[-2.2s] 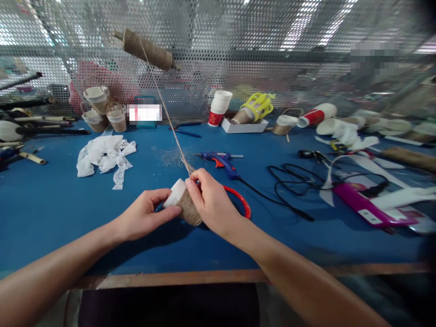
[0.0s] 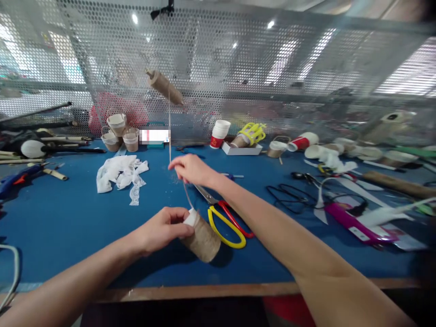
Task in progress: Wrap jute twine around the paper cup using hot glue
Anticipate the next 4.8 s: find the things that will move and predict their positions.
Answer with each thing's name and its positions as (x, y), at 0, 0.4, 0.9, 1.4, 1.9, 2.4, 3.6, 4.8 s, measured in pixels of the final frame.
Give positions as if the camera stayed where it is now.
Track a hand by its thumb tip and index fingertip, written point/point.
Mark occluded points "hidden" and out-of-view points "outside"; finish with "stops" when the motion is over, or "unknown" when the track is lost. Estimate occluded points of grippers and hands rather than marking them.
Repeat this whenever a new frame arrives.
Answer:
twine-wrapped paper cup: (201, 236) (201, 269) (194, 226) (192, 208) stops
blue hot glue gun: (227, 177) (227, 177) (227, 177) (224, 180) (223, 179) (226, 197) (226, 204) (228, 196)
jute twine strand: (170, 161) (182, 175) (180, 172) stops
left hand: (195, 232)/(191, 232) (187, 250)/(186, 248) (186, 219)/(181, 222) (187, 209)/(184, 214) (186, 210)/(182, 215) (185, 207)/(183, 214) (187, 206)/(191, 205) (184, 209)/(188, 202)
right hand: (179, 168)/(169, 171) (206, 272)/(215, 276) (202, 185)/(195, 172) (227, 188)/(226, 188) (218, 192)/(220, 194) (218, 208)/(230, 219) (219, 212)/(219, 216) (220, 207)/(229, 218)

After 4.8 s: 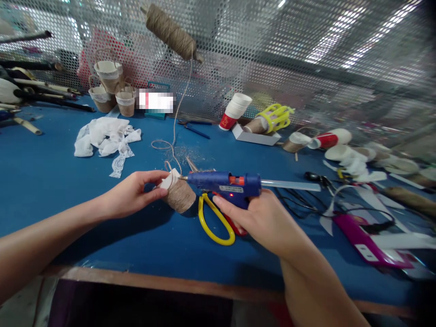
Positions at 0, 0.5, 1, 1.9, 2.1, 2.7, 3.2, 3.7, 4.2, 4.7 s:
blue hot glue gun: (229, 186) (228, 183) (225, 194) (228, 186) (227, 183) (228, 183) (230, 183) (231, 171) (231, 158) (229, 162)
right hand: (214, 196)/(223, 210) (215, 195)/(229, 215) (212, 204)/(217, 214) (215, 196)/(223, 209) (214, 195)/(222, 205) (214, 195)/(219, 203) (214, 196)/(240, 223) (221, 185)/(218, 195) (223, 164)/(227, 171) (225, 163)/(228, 166)

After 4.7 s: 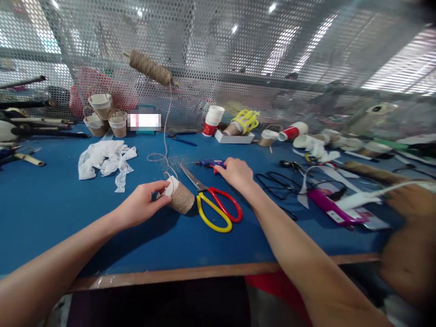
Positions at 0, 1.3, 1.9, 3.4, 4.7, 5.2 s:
twine-wrapped paper cup: (180, 195) (185, 200) (189, 202) (189, 198) (179, 205) (182, 204)
left hand: (170, 197)/(174, 190) (175, 200)/(176, 203) (177, 204)/(178, 207) (166, 183)/(164, 189) (184, 211)/(181, 207) (181, 210)/(176, 210)
right hand: (213, 166)/(217, 168) (185, 177)/(189, 178) (187, 179)/(187, 183) (191, 173)/(195, 182) (182, 190)/(184, 195) (185, 185)/(185, 189)

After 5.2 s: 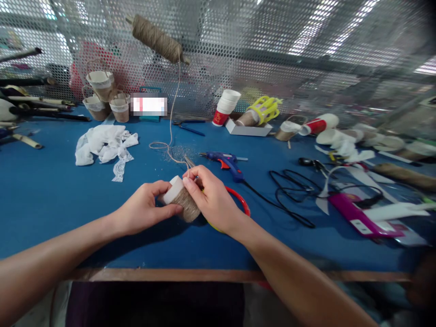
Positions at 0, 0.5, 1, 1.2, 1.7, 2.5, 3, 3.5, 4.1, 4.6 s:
blue hot glue gun: (226, 162) (226, 162) (226, 162) (226, 162) (226, 162) (227, 144) (227, 172) (223, 178) (224, 182) (223, 186)
left hand: (181, 207)/(175, 205) (184, 207)/(180, 204) (177, 199)/(172, 203) (176, 200)/(170, 203) (175, 197)/(170, 199) (172, 192)/(166, 194) (171, 190)/(166, 193) (172, 191)/(165, 194) (173, 189)/(170, 192) (174, 189)/(179, 183)
right hand: (187, 179)/(186, 183) (185, 181)/(186, 186) (184, 184)/(185, 189) (183, 184)/(186, 189) (188, 171)/(190, 172) (228, 161)/(227, 157) (215, 188)/(226, 198) (212, 191)/(221, 203) (214, 192)/(229, 206) (213, 195)/(220, 206)

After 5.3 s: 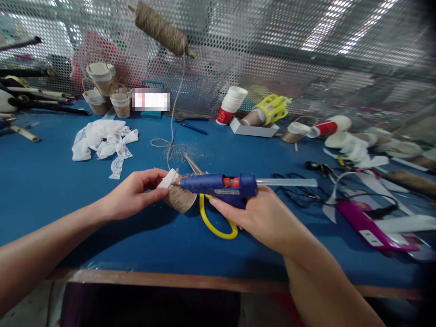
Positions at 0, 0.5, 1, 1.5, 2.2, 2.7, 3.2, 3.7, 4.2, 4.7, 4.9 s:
blue hot glue gun: (224, 188) (227, 181) (227, 184) (226, 182) (224, 188) (222, 189) (226, 180) stops
right hand: (212, 197)/(216, 206) (214, 193)/(223, 205) (214, 193)/(226, 207) (214, 193)/(225, 206) (214, 197)/(220, 209) (214, 199)/(223, 211) (215, 190)/(222, 201) (215, 190)/(218, 196) stops

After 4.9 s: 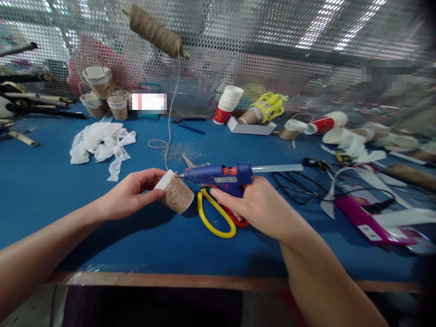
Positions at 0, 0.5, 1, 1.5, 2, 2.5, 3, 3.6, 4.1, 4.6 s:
twine-wrapped paper cup: (175, 193) (176, 193) (176, 194) (175, 192) (176, 193) (178, 193) (183, 201) (180, 203) (178, 199) (179, 199)
blue hot glue gun: (223, 177) (222, 182) (219, 187) (220, 176) (224, 160) (222, 158) (225, 161) stops
jute twine strand: (168, 144) (168, 144) (168, 144) (168, 144) (168, 144) (168, 144) (166, 143) (181, 142) (181, 142) (181, 139)
left hand: (169, 191)/(175, 180) (168, 190)/(175, 182) (168, 191)/(175, 182) (167, 191)/(175, 180) (166, 192)/(174, 182) (165, 195)/(174, 182) (168, 207)/(180, 199) (171, 201)/(179, 191) (167, 195)/(176, 182) (165, 195)/(175, 180)
right hand: (212, 190)/(215, 197) (211, 193)/(220, 205) (210, 197)/(218, 207) (210, 188)/(220, 197) (214, 170)/(220, 174) (213, 160)/(221, 168) (175, 165)/(175, 177) (190, 178)/(191, 178) (191, 175)/(193, 177) (188, 173)/(192, 176)

